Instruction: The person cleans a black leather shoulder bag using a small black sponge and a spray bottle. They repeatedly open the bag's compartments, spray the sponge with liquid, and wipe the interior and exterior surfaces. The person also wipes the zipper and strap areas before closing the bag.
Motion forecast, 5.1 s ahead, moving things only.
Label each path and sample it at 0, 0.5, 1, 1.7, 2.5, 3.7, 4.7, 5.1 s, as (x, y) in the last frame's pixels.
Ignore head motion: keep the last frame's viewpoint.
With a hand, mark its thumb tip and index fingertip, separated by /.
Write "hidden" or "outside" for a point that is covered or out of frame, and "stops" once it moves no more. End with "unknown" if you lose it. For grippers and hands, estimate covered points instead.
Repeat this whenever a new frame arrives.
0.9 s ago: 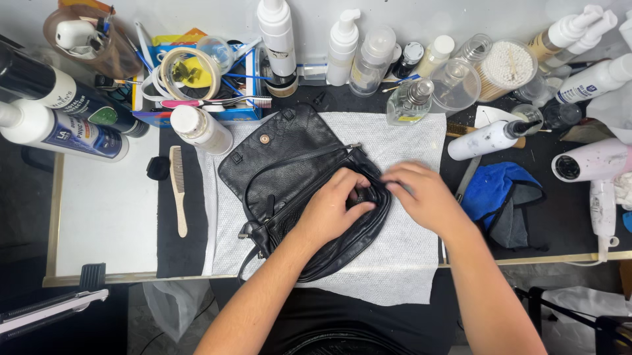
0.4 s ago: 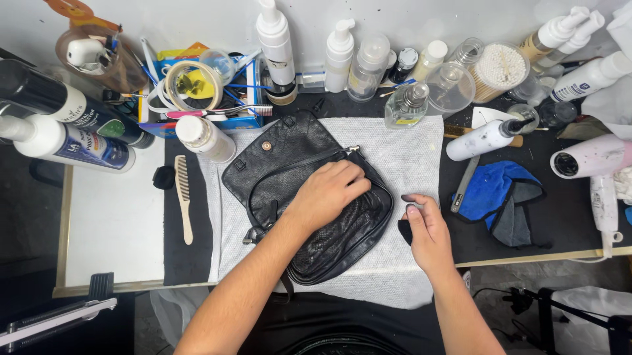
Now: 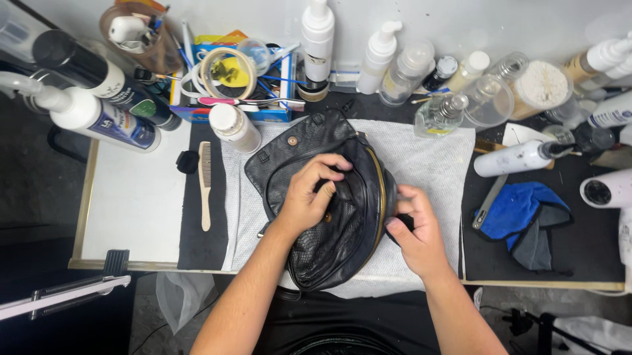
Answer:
black leather shoulder bag: (326, 207) (325, 204) (325, 201) (330, 203) (328, 214) (371, 229) (362, 209) (361, 211)
small black sponge: (399, 227) (402, 224) (405, 222) (421, 212) hidden hidden (433, 214) (437, 223)
left hand: (336, 184)/(336, 179) (376, 201)/(372, 155) (391, 198)/(377, 157) (298, 166)/(295, 156) (236, 171)/(231, 167) (261, 187)/(255, 177) (376, 231)/(374, 203) (378, 237)/(366, 208)
right hand: (391, 222)/(395, 190) (399, 205)/(399, 183) (404, 210)/(403, 190) (406, 203)/(411, 193) (318, 235)/(312, 225) (428, 260)/(403, 242) (442, 198)/(439, 185) (443, 207)/(439, 195)

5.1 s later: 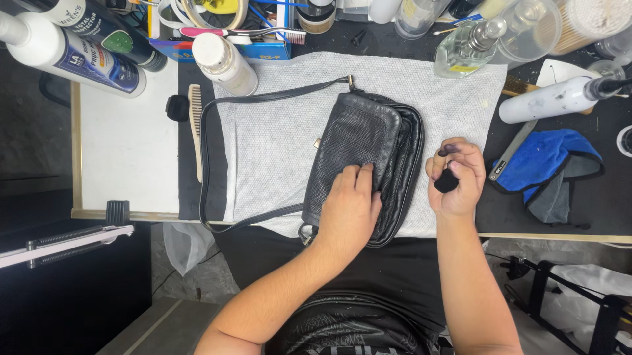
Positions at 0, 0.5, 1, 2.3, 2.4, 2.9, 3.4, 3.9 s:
black leather shoulder bag: (362, 166) (362, 164) (362, 165) (365, 169) (363, 167) (349, 148) (341, 159) (330, 161)
small black sponge: (446, 180) (442, 181) (442, 181) (425, 185) (433, 183) (434, 195) (415, 202) (405, 205)
left hand: (380, 196)/(367, 163) (380, 184)/(364, 169) (378, 188)/(366, 170) (358, 182)/(346, 145) (359, 189)/(358, 143) (338, 129)/(337, 95) (404, 159)/(385, 151) (403, 138)/(376, 149)
right hand: (455, 164)/(452, 150) (448, 164)/(445, 152) (447, 164)/(445, 152) (421, 156)/(419, 148) (429, 150)/(421, 148) (430, 166)/(415, 166) (411, 173)/(400, 165) (395, 184)/(387, 177)

